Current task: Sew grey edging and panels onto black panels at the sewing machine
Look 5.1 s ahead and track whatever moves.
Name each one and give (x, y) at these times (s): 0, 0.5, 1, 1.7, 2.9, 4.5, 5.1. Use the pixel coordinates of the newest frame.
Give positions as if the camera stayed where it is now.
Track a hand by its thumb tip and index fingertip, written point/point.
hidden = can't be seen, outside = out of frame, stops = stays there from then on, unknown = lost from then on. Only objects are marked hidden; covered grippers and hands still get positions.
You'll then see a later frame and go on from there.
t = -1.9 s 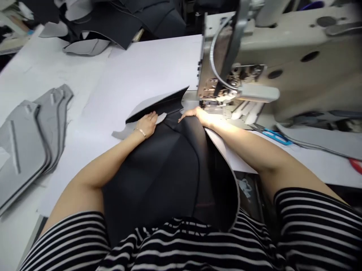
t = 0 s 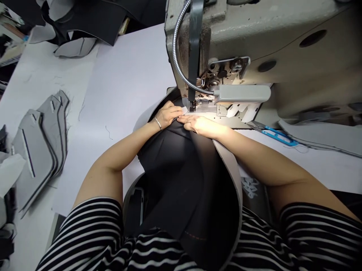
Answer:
large black fabric panel with grey backing: (184, 177) (195, 175) (196, 170) (197, 169) (182, 174) (142, 118) (143, 118)
narrow grey edging strip: (184, 110) (189, 109) (191, 107) (191, 110) (174, 124) (186, 105) (186, 107)
left hand: (180, 114)/(184, 113) (186, 111)/(188, 112) (190, 111)/(191, 110) (193, 112)/(192, 113) (152, 158)/(146, 157) (186, 122)/(190, 120) (190, 124)/(194, 122)
right hand: (185, 128)/(186, 133) (195, 123)/(193, 128) (202, 120)/(194, 122) (203, 121)/(201, 125) (198, 118)/(196, 120) unknown

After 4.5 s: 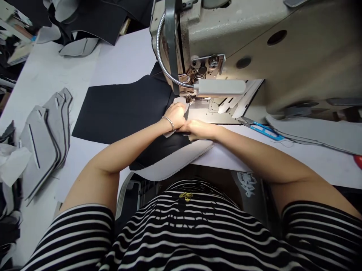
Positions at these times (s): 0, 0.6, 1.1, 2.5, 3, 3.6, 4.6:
large black fabric panel with grey backing: (139, 113) (139, 113) (137, 107) (143, 93) (140, 93) (138, 86) (136, 79)
narrow grey edging strip: (180, 102) (181, 103) (181, 101) (185, 105) (187, 106) hidden hidden
left hand: (180, 118)/(185, 116) (184, 119)/(188, 118) (186, 116)/(187, 120) (184, 108)/(185, 111) (188, 106)/(188, 112) (185, 104)/(184, 110) (181, 103)/(182, 108)

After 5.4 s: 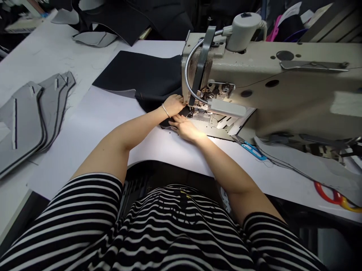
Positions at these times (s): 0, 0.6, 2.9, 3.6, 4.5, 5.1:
large black fabric panel with grey backing: (150, 81) (151, 89) (128, 103) (141, 90) (145, 90) (142, 94)
rounded grey fabric piece: hidden hidden outside (140, 115) (151, 103) (182, 118)
left hand: (182, 104)/(182, 105) (182, 119)/(189, 113) (210, 136)/(209, 143) (139, 112)/(141, 103) (138, 107)/(147, 105) (184, 129)/(180, 123)
right hand: (174, 128)/(168, 124) (200, 130)/(187, 131) (295, 202)/(274, 185) (190, 124)/(182, 116) (202, 132)/(196, 133) (197, 136)/(190, 135)

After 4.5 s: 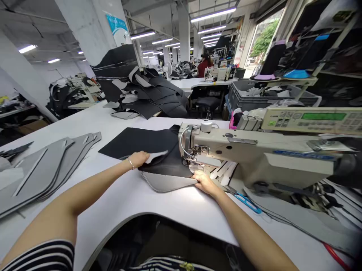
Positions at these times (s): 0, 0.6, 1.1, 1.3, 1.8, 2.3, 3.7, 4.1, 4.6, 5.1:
rounded grey fabric piece: (154, 156) (178, 168) (182, 174) (182, 173) (187, 172) (188, 172) (187, 174) (181, 164) (177, 163) (171, 165)
left hand: (145, 158)/(151, 157) (180, 178)/(176, 173) (180, 177)/(181, 174) (180, 176)/(181, 174) (184, 172)/(184, 171) (185, 173)/(185, 171) (186, 173)/(186, 176) (183, 174)/(186, 173) (183, 172)/(187, 172) (182, 173)/(185, 175)
right hand: (196, 182)/(191, 182) (192, 186)/(186, 184) (193, 186)/(184, 182) (192, 186)/(184, 182) (192, 185)/(184, 182) (193, 184)/(185, 182) (189, 182)/(187, 185) (182, 181)/(178, 180) (180, 180)/(177, 180) (175, 186)/(174, 181)

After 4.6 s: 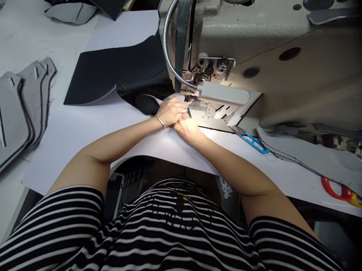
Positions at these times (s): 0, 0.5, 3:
large black fabric panel with grey backing: (129, 75) (129, 73) (120, 59)
rounded grey fabric piece: (173, 100) (164, 103) (159, 99)
left hand: (182, 111)/(187, 111) (180, 112)/(185, 115) (98, 59)/(107, 58)
right hand: (178, 122)/(174, 121) (172, 129)/(170, 123) (173, 115)/(171, 112)

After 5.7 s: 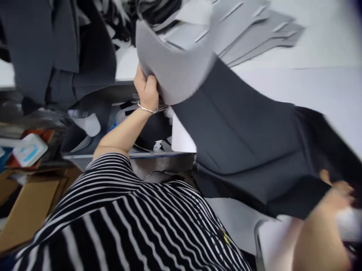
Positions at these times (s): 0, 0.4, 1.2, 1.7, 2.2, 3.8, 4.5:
large black fabric panel with grey backing: (249, 143) (219, 149) (240, 181) (243, 178) (245, 184) (255, 200) (265, 200)
rounded grey fabric piece: hidden (311, 194) (337, 196) (337, 201) (342, 208) (361, 233) outside
left hand: (159, 78)/(166, 64) outside (306, 211)/(307, 212) (306, 218)/(311, 223) (317, 231)/(321, 234) outside/(356, 262) (328, 250)/(318, 249)

